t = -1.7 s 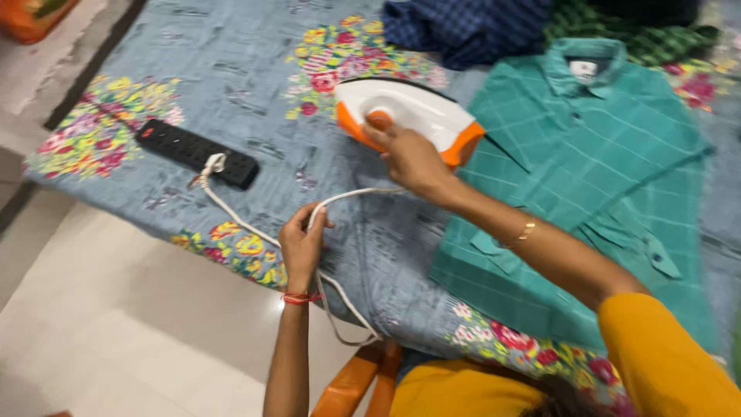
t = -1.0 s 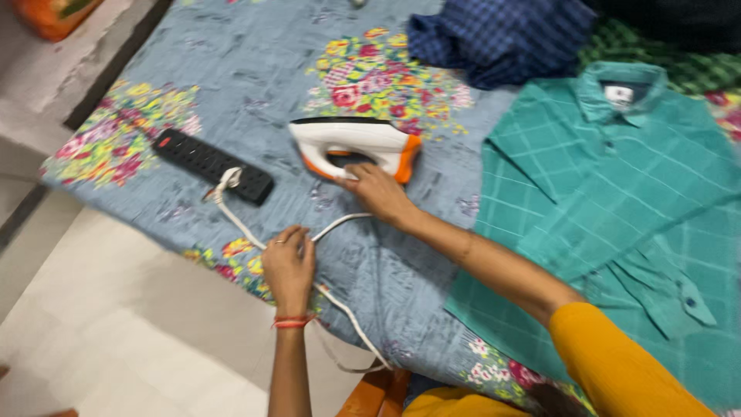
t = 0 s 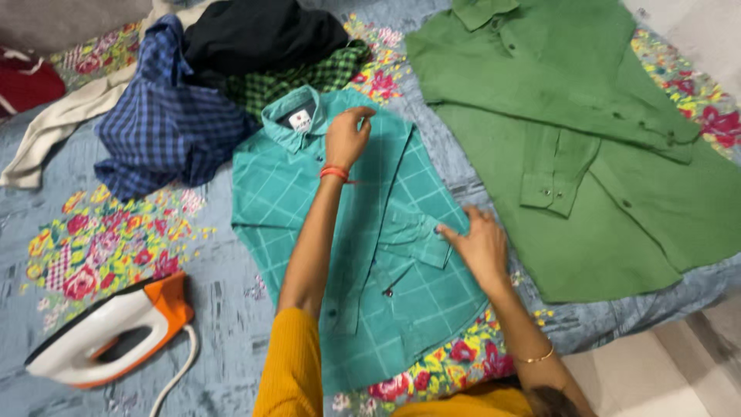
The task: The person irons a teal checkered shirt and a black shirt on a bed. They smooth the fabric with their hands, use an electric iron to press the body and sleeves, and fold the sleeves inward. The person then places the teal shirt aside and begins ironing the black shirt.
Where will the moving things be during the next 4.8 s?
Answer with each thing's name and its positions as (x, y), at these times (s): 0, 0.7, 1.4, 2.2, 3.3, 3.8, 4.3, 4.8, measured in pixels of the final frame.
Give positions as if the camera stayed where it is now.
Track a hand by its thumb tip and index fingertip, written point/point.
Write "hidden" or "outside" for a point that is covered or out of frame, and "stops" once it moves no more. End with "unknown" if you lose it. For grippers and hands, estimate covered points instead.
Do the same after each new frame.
teal checkered shirt: (361, 237) (361, 221) (386, 213) (544, 143) (562, 144) (558, 134) (544, 106) (544, 106)
left hand: (367, 121)/(372, 113) (362, 103)/(367, 95) (339, 59)/(343, 49) outside (521, 1)/outside (430, 57)/(414, 61) (464, 90)/(448, 69) (523, 208)/(524, 170)
right hand: (440, 230)/(467, 209) (436, 233)/(448, 224) (461, 214)/(469, 199) (654, 146)/(656, 136) (739, 194)/outside (735, 205)/outside (644, 206)/(701, 178) (549, 214)/(583, 183)

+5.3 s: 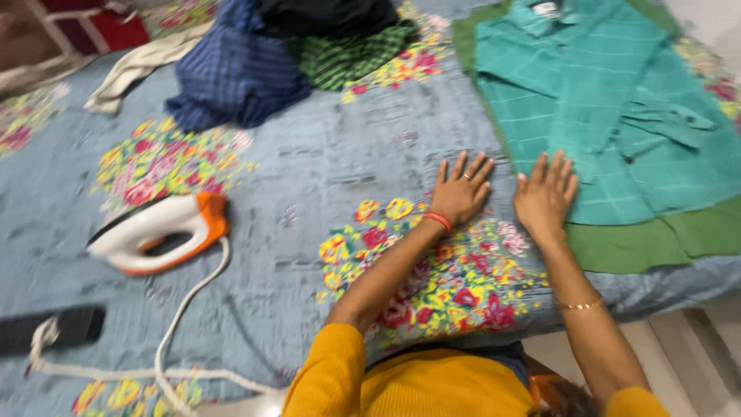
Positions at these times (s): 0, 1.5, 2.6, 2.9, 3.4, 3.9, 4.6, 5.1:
black shirt: (324, 15) (324, 15) (420, 65) (415, 139) (413, 168) (412, 161) (428, 138) (423, 106)
left hand: (488, 187)/(491, 161) (328, 80)/(300, 42) (343, 29)/(323, 6) (344, 47)/(356, 58) (360, 73)/(389, 79) (373, 122)/(361, 93) (273, 118)/(289, 115) (170, 115)/(177, 96)
right hand: (520, 177)/(547, 154) (350, 25)/(339, 9) outside (409, 74)/(398, 83) (376, 104)/(385, 66) (403, 76)/(392, 64) (500, 49)/(496, 56) (597, 25)/(580, 21)

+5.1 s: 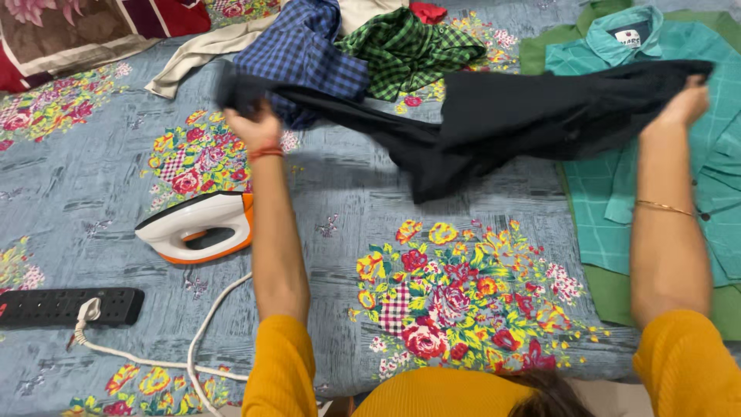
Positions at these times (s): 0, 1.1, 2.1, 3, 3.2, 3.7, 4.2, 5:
black shirt: (480, 122) (482, 174) (486, 191) (332, 160) (362, 134) (418, 153) (482, 188) (513, 196)
left hand: (221, 103)/(229, 84) (385, 189)/(383, 180) (375, 204)/(366, 173) (328, 73)/(304, 56) (370, 29)/(333, 4) (512, 65)/(477, 30) (449, 126)/(450, 106) (406, 169)/(406, 150)
right hand: (703, 55)/(682, 48) (532, 188)/(524, 143) (563, 242)/(544, 216) (364, 203)/(339, 217) (382, 193)/(354, 202) (484, 226)/(449, 224) (544, 239)/(546, 236) (673, 258)/(719, 237)

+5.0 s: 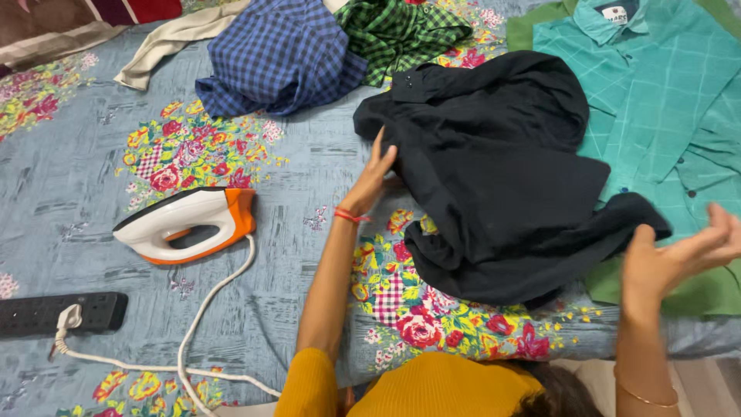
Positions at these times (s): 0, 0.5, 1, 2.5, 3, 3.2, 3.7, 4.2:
black shirt: (498, 180) (503, 186) (506, 186) (438, 197) (459, 204) (462, 206) (459, 206) (452, 187)
left hand: (388, 156)/(387, 136) (411, 151)/(398, 123) (456, 195)/(436, 189) (243, 111)/(233, 111) (367, 111)/(357, 106) (371, 102)/(361, 104) (392, 93)/(383, 92) (384, 79)/(376, 55)
right hand: (656, 233)/(701, 210) (480, 208)/(482, 168) (519, 211)/(503, 172) (447, 135)/(440, 123) (533, 35)/(533, 37) (606, 27)/(610, 21) (455, 78)/(455, 75) (448, 58)/(452, 46)

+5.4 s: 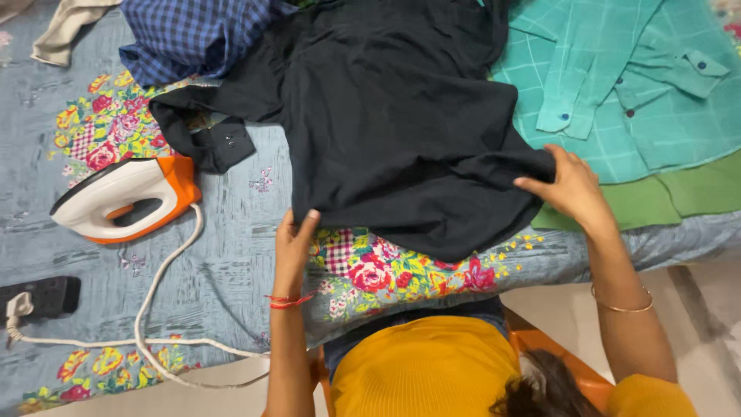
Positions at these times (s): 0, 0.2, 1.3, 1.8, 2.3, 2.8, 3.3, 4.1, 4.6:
black shirt: (399, 122) (403, 127) (398, 158) (406, 154) (398, 137) (391, 134) stops
left hand: (315, 214)/(316, 205) (298, 210)/(306, 209) (286, 148)/(276, 155) (290, 98)/(282, 109) (254, 61)/(248, 63) (389, 153)/(379, 122) (349, 180)/(333, 157) (289, 234)/(261, 232) (294, 252)/(273, 236)
right hand: (520, 181)/(546, 146) (539, 177)/(534, 159) (517, 99)/(518, 103) (478, 71)/(485, 72) outside (388, 153)/(390, 120) (440, 168)/(455, 137) (354, 205)/(341, 179) (292, 235)/(282, 193)

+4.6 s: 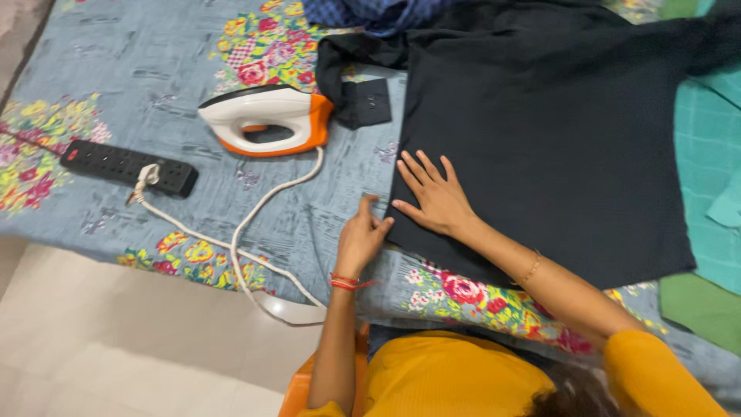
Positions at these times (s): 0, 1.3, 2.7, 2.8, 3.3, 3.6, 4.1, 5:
white and orange electric iron: (266, 120) (296, 139) (443, 212) (444, 223) (434, 237) (419, 225) (467, 214) (470, 135)
left hand: (391, 221)/(376, 198) (383, 217)/(373, 210) (375, 218)/(364, 201) (375, 218)/(364, 201) (374, 230)/(355, 204) (371, 229)/(352, 206) (392, 198)/(369, 170) (444, 235)/(455, 238)
right hand: (396, 204)/(401, 161) (279, 125)/(300, 123) (422, 183)/(444, 195) (423, 194)/(445, 203) (407, 211)/(431, 211) (394, 204)/(417, 204) (447, 184)/(466, 192) (455, 100)/(481, 109)

